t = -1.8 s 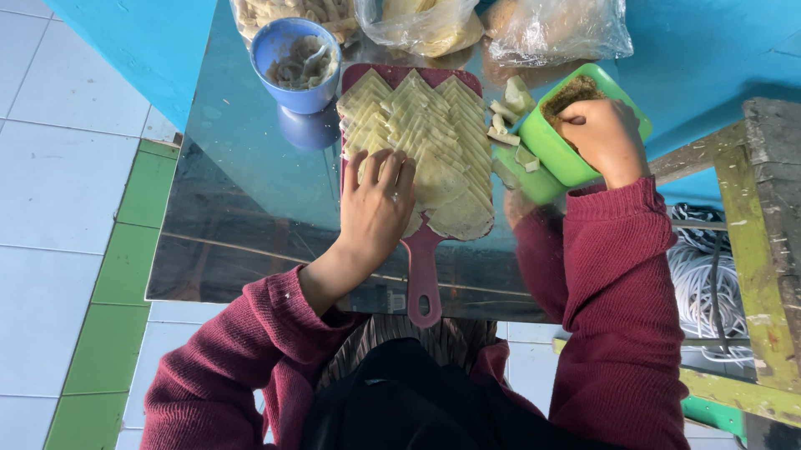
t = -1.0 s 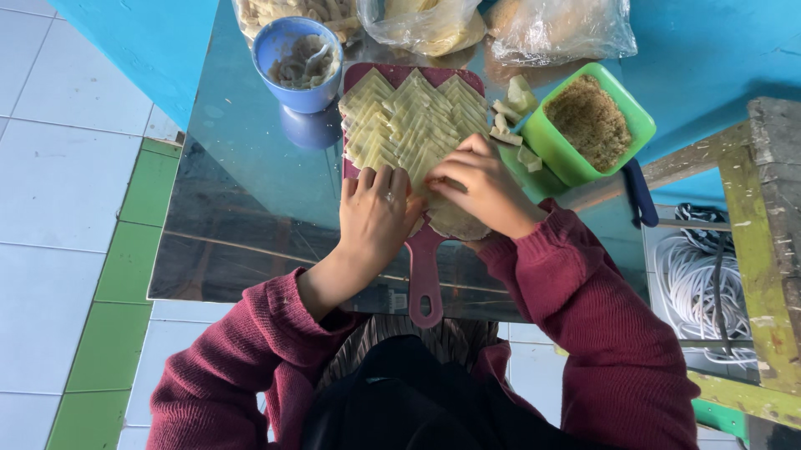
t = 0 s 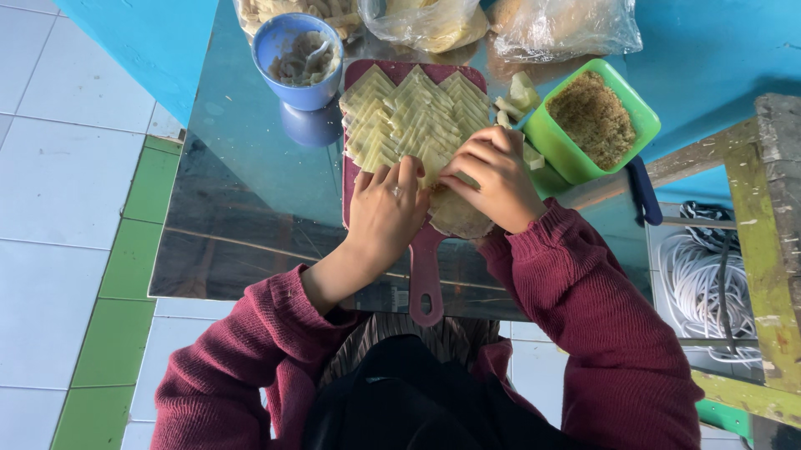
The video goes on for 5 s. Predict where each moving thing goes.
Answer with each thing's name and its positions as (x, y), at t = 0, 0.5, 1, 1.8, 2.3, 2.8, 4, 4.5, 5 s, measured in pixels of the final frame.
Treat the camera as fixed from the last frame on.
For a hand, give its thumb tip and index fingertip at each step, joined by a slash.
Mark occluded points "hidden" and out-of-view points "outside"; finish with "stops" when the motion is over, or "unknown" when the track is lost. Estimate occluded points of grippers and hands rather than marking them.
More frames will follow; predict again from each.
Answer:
left hand: (425, 193)/(417, 174) (442, 183)/(432, 168) (440, 188)/(434, 180) (428, 202)/(435, 188) (440, 188)/(425, 175) (431, 175)/(426, 170) (430, 177)/(425, 165) (428, 177)/(424, 169) (421, 179)/(422, 148)
right hand: (447, 180)/(450, 174) (469, 180)/(474, 172) (456, 180)/(456, 170) (464, 190)/(453, 185) (446, 180)/(449, 169) (447, 176)/(448, 170) (448, 172)/(445, 166) (447, 175)/(450, 166) (446, 166)/(442, 156)

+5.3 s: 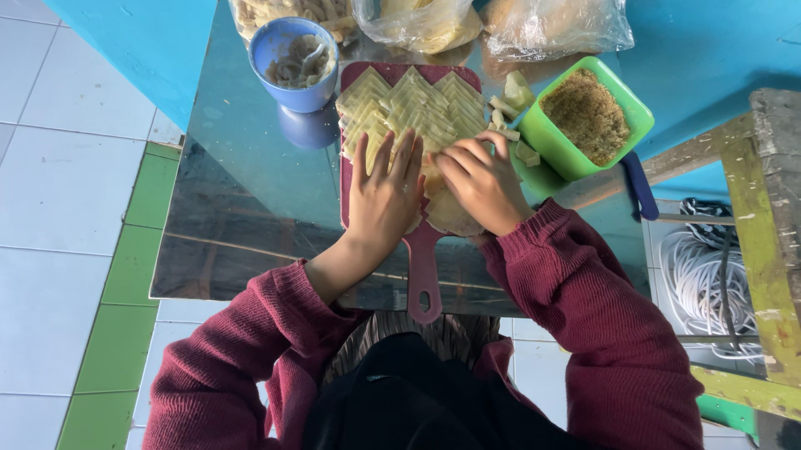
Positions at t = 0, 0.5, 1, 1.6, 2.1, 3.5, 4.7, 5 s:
thin pastry wrapper: (428, 166) (430, 172) (426, 162) (501, 107) (501, 107) hidden hidden hidden
thin pastry wrapper: hidden hidden hidden (427, 166) (427, 166) (427, 166) (443, 168) (445, 172)
left hand: (417, 176)/(416, 141) (413, 174)/(418, 158) (406, 177)/(414, 132) (402, 179)/(401, 152) (417, 181)/(399, 167) (428, 178)/(401, 165) (429, 168)/(422, 144) (426, 173)/(427, 152)
right hand: (446, 171)/(437, 157) (441, 176)/(438, 166) (438, 173)/(434, 154) (549, 111)/(554, 114) (557, 113)/(559, 112) (440, 173)/(434, 165) (466, 157)/(468, 154) (459, 165)/(467, 159)

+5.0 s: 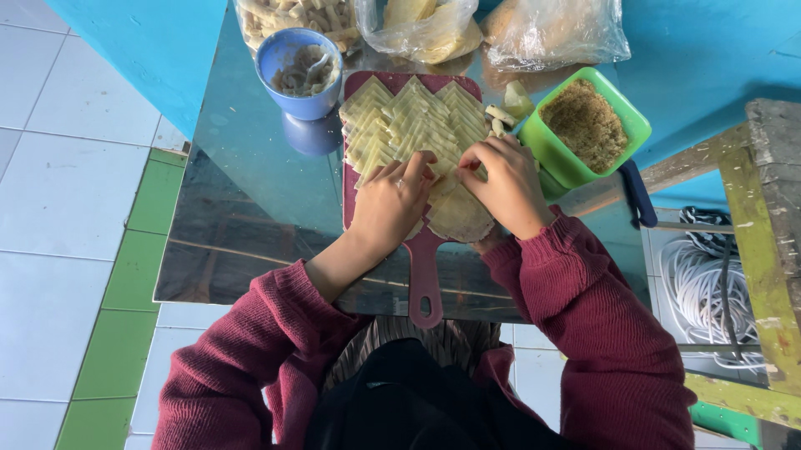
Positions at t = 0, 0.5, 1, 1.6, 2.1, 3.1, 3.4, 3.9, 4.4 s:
left hand: (427, 180)/(429, 160) (436, 189)/(431, 162) (437, 183)/(431, 160) (435, 184)/(429, 161) (433, 188)/(432, 168) (428, 191)/(431, 181) (430, 179)/(426, 169) (427, 171)/(421, 164) (428, 168)/(421, 160)
right hand: (460, 173)/(467, 166) (459, 169)/(465, 161) (452, 182)/(444, 174) (455, 187)/(441, 173) (456, 192)/(441, 179) (457, 184)/(450, 179) (451, 185)/(446, 176) (434, 181)/(445, 171) (440, 175)/(446, 166)

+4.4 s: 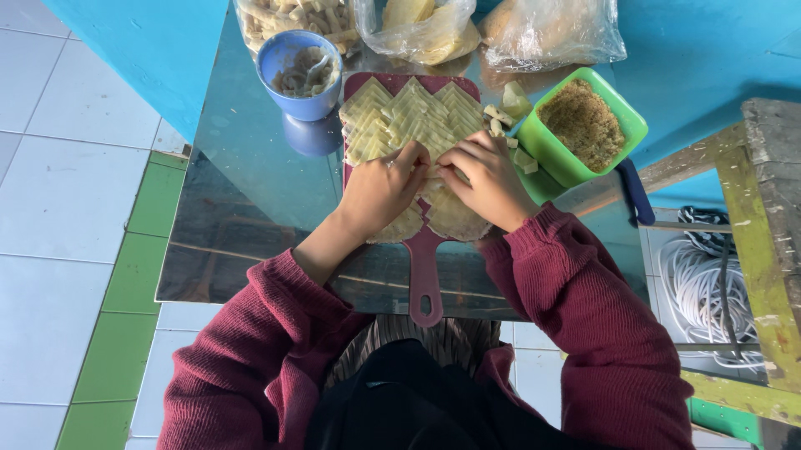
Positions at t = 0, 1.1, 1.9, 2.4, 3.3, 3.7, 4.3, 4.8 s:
thin pastry wrapper: (433, 174) (430, 175) (424, 165) (431, 164) (426, 159) (425, 157) (492, 117) (493, 118)
left hand: (427, 168)/(420, 160) (428, 179)/(422, 168) (428, 173)/(420, 156) (423, 166)/(420, 157) (413, 171)/(412, 162) (412, 170)/(414, 132) (401, 169)/(407, 125) (399, 174)/(404, 135)
right hand: (439, 175)/(445, 167) (441, 176)/(444, 169) (442, 172)/(437, 161) (441, 166)/(443, 157) (439, 169)/(439, 160) (439, 166)/(433, 156) (509, 114)/(511, 108) (547, 126)/(553, 121)

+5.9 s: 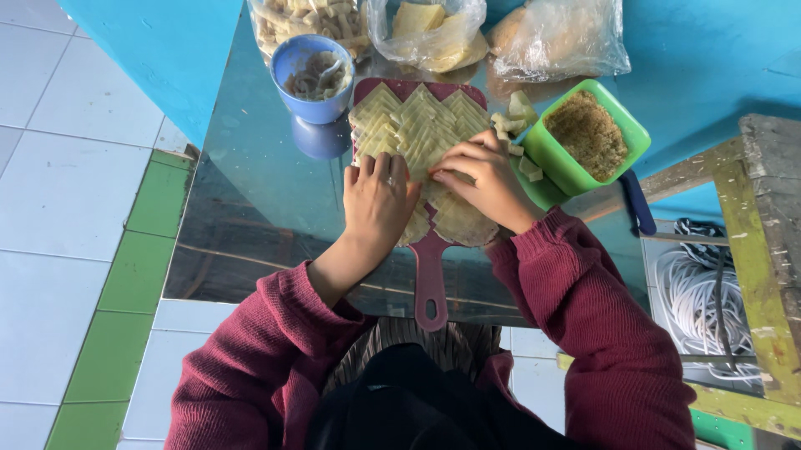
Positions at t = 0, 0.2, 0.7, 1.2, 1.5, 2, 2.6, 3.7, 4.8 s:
thin pastry wrapper: (425, 170) (425, 170) (425, 170) (434, 171) (438, 172) (450, 175) (445, 165) (440, 171) (435, 170)
left hand: (418, 186)/(401, 176) (416, 182)/(399, 173) (414, 178)/(408, 167) (420, 174)/(415, 161) (429, 170)/(423, 158) (436, 176)/(431, 161) (438, 184)/(429, 165) (428, 189)/(431, 178) (423, 171)/(426, 165)
right hand: (440, 178)/(438, 170) (447, 173)/(443, 166) (445, 183)/(448, 172) (447, 176)/(449, 171) (445, 173)/(451, 169) (464, 175)/(472, 167) (454, 171)/(454, 162) (460, 187)/(442, 179) (445, 172)/(442, 166)

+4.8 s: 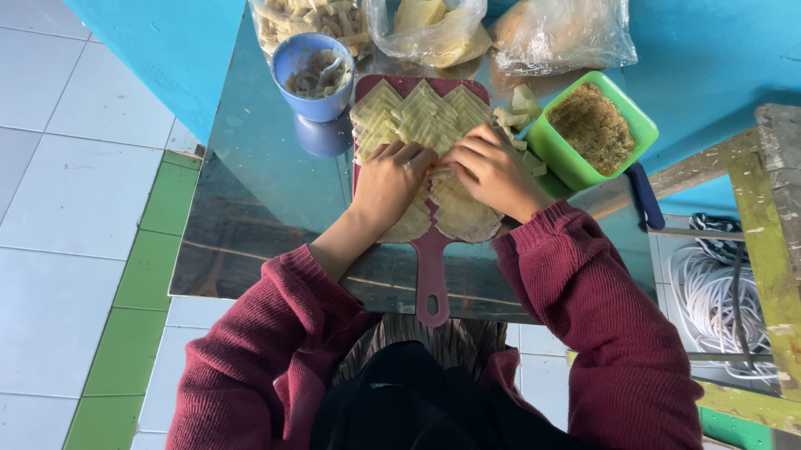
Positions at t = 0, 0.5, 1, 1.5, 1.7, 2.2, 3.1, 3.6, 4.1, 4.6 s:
thin pastry wrapper: (439, 166) (437, 156) (431, 159) (430, 156) (429, 155) (433, 156) (426, 142) (513, 120) (513, 120) hidden
left hand: (428, 168)/(430, 161) (430, 165)/(428, 153) (429, 170)/(428, 153) (428, 168)/(422, 150) (424, 165)/(421, 153) (424, 167)/(425, 151) (407, 163)/(413, 139) (410, 171)/(419, 145) (418, 175)/(425, 161) (415, 170)/(402, 157)
right hand: (450, 168)/(446, 162) (448, 161)/(447, 156) (446, 168)/(443, 157) (442, 163)/(438, 153) (443, 163)/(440, 155) (442, 156)/(445, 148) (435, 149)/(435, 133) (567, 128)/(576, 135) (568, 125)/(567, 122) (477, 125)/(478, 122)

